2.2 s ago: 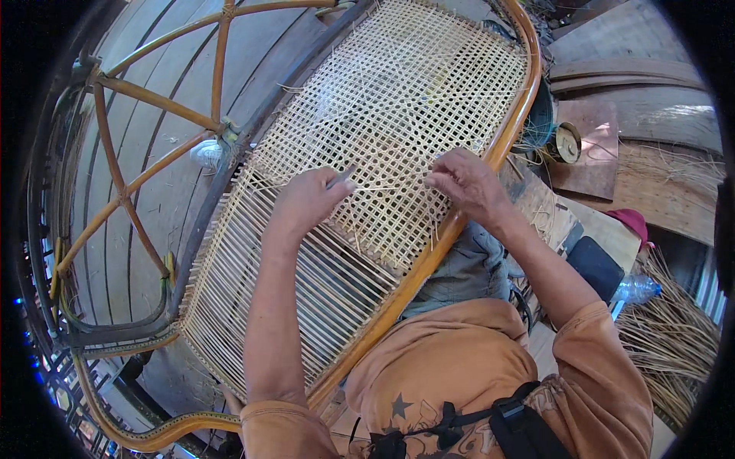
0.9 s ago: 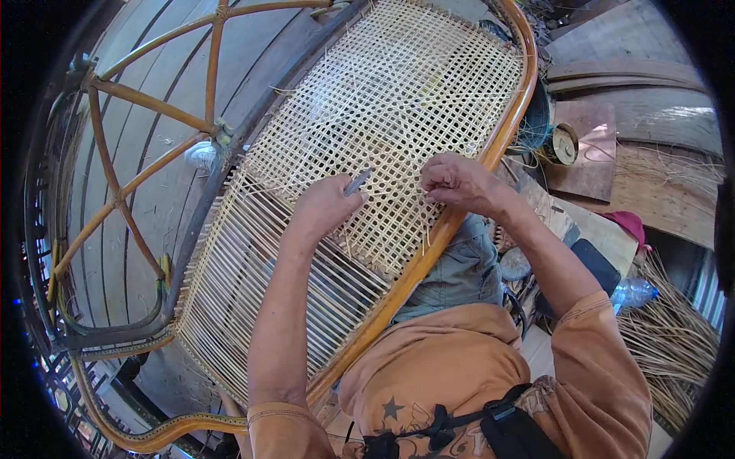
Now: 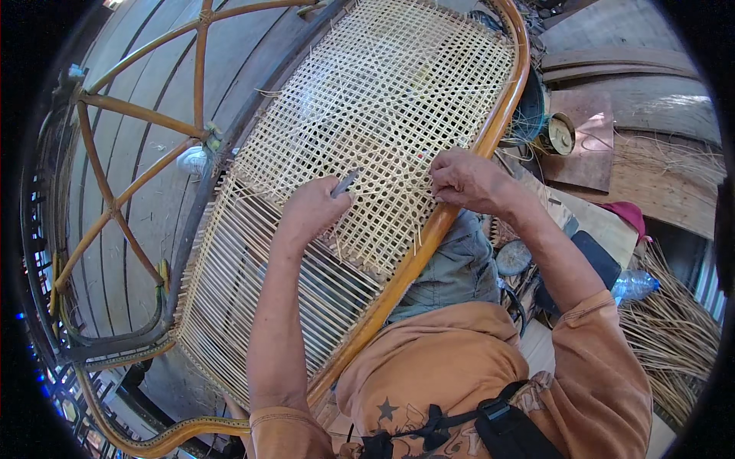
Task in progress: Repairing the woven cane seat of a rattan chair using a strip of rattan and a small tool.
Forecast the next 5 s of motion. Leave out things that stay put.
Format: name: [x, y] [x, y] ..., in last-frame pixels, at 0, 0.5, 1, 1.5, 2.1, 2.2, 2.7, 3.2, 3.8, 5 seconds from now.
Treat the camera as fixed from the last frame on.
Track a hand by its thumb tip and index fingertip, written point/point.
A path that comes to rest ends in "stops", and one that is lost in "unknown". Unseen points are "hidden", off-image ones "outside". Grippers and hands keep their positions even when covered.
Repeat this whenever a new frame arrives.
small knife with dark handle: [343, 185] [344, 183] [345, 182] [347, 181] [348, 181] [347, 181] [371, 206] [370, 233] [384, 208] [434, 284]
short rattan strip: [390, 193] [382, 192] [387, 190] [384, 186] [378, 187] [378, 189] [387, 186] [389, 190] [393, 186] [294, 202]
left hand: [347, 199]/[334, 206] [349, 199]/[334, 206] [353, 196]/[336, 206] [352, 195]/[338, 202] [353, 194]/[337, 200] [353, 194]/[335, 199] [362, 208]/[357, 220] [382, 220]/[385, 231] [387, 214]/[389, 230] [433, 290]/[417, 293]
right hand: [442, 199]/[443, 190] [407, 188]/[423, 181] [428, 184]/[437, 179] [415, 170]/[441, 172] [413, 187]/[399, 182] [418, 185]/[407, 182] [432, 191]/[438, 184] [421, 191]/[427, 184] [432, 189]/[447, 185] [319, 196]/[324, 201]

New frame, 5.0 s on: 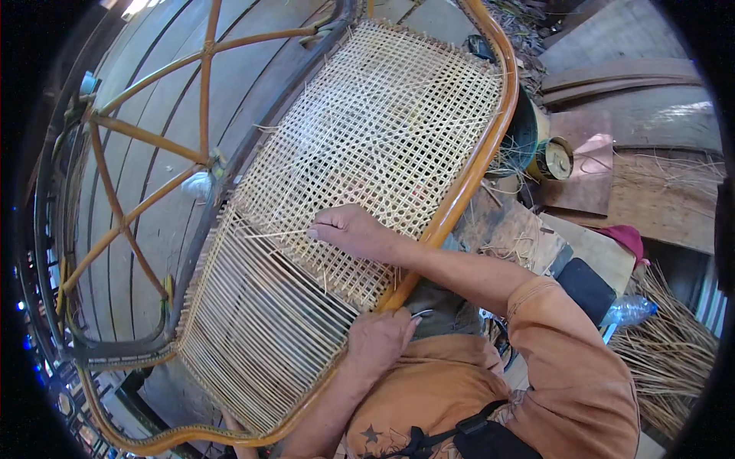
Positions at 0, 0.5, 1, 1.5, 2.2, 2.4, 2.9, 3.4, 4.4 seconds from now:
small knife with dark handle: [418, 314] [434, 307] [455, 297] [421, 338] [419, 333] [444, 321] [459, 314] [456, 315] [425, 324]
short rattan strip: [287, 233] [386, 249] [505, 266] [510, 263] [475, 269] [492, 269] [508, 302] [498, 306] [467, 306]
left hand: [416, 320]/[401, 322] [413, 312]/[406, 300] [481, 304]/[479, 296] [450, 329]/[451, 325] [445, 331]/[445, 326] [470, 322]/[468, 317] [483, 315]/[473, 322] [481, 317]/[475, 321] [454, 322]/[451, 321]
right hand: [310, 229]/[316, 233] [303, 212]/[301, 206] [506, 266]/[502, 265] [526, 239]/[514, 240] [533, 240]/[521, 237] [511, 295]/[513, 290] [503, 334]/[505, 327] [494, 353]/[490, 330] [493, 340]/[491, 336]

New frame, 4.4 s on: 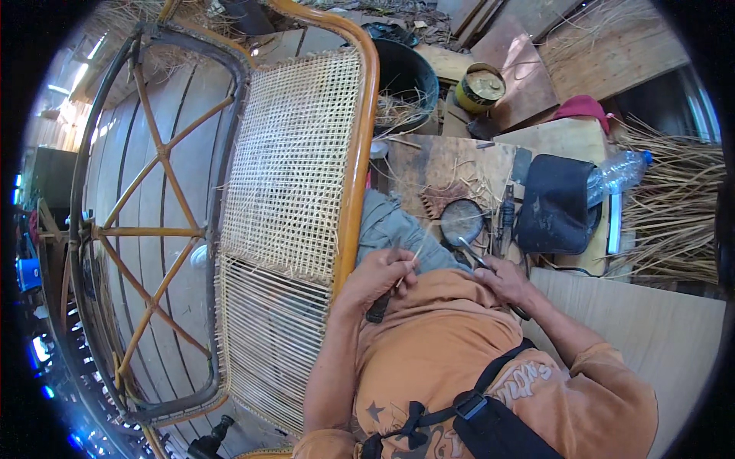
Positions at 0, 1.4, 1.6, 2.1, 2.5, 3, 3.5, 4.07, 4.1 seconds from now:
small knife with dark handle: [387, 279] [444, 231] [459, 229] [472, 243] [407, 275] [373, 276] [370, 273] [367, 279] [366, 277]
short rattan strip: [420, 247] [472, 227] [475, 225] hidden hidden hidden [391, 164] [429, 156] [428, 156]
metal cutting pliers: [482, 264] [491, 278] [494, 284] hidden hidden hidden hidden hidden hidden
left hand: [412, 266]/[415, 268] [450, 241]/[440, 242] [458, 240]/[448, 240] [454, 251]/[450, 250] [427, 262]/[427, 266] [390, 277]/[392, 286] [382, 275]/[385, 284] [387, 276]/[388, 277] [386, 274]/[386, 275]
right hand: [475, 271]/[480, 271] [486, 286]/[497, 273] [491, 294]/[503, 281] [480, 236]/[476, 227] [490, 248]/[491, 245] [422, 205]/[425, 203] [399, 173]/[406, 173] [420, 192]/[420, 191] [420, 196]/[419, 195]

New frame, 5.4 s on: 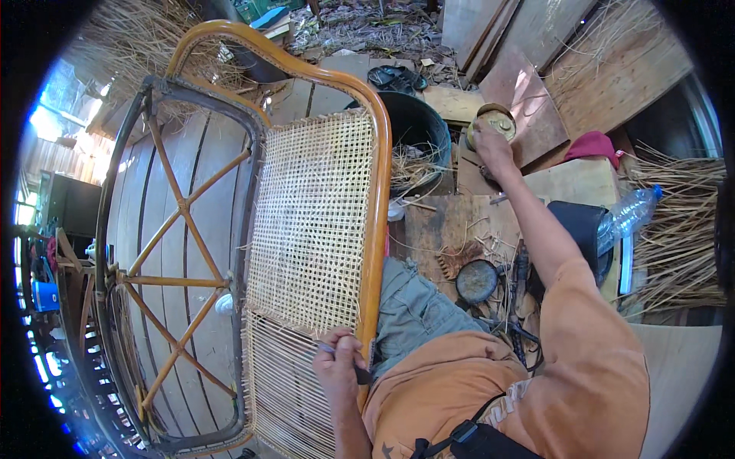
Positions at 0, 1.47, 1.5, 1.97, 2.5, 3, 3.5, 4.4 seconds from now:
small knife with dark handle: [341, 358] [356, 357] [356, 357] [370, 346] [382, 342] [313, 376] [315, 376] [265, 340]
long rattan strip: hidden hidden hidden [541, 131] [397, 322] [366, 298] [372, 291] [323, 282]
left hand: [344, 339]/[344, 332] [367, 345]/[369, 340] [367, 344]/[369, 340] [384, 336]/[388, 332] [391, 339]/[393, 340] [324, 373]/[327, 379] [324, 377]/[328, 379] [273, 337]/[272, 339]
right hand: [467, 135]/[471, 134] [450, 135]/[457, 134] [454, 140]/[461, 141] [535, 137]/[530, 140] [403, 300]/[399, 304] [416, 205]/[414, 207] [498, 137]/[498, 136] [393, 199]/[392, 200]

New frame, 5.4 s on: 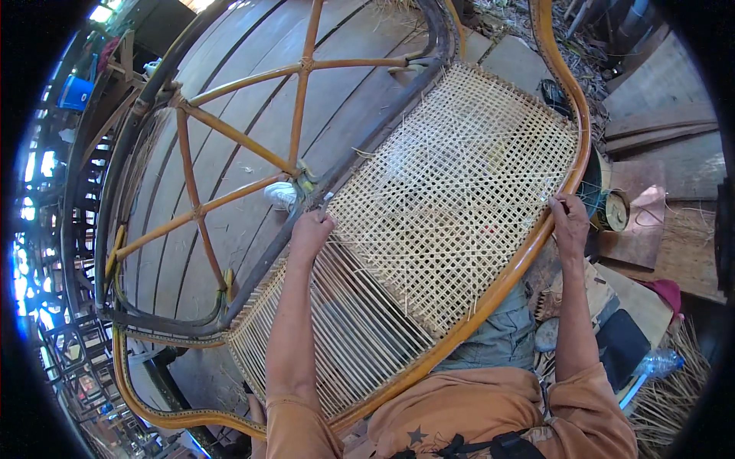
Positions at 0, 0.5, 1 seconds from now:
small knife with dark handle: [325, 204] [320, 210] [317, 221]
long rattan strip: [439, 207] [445, 214] [443, 228]
left hand: [333, 221]/[328, 224] [331, 224]/[322, 227] [321, 229]/[315, 237]

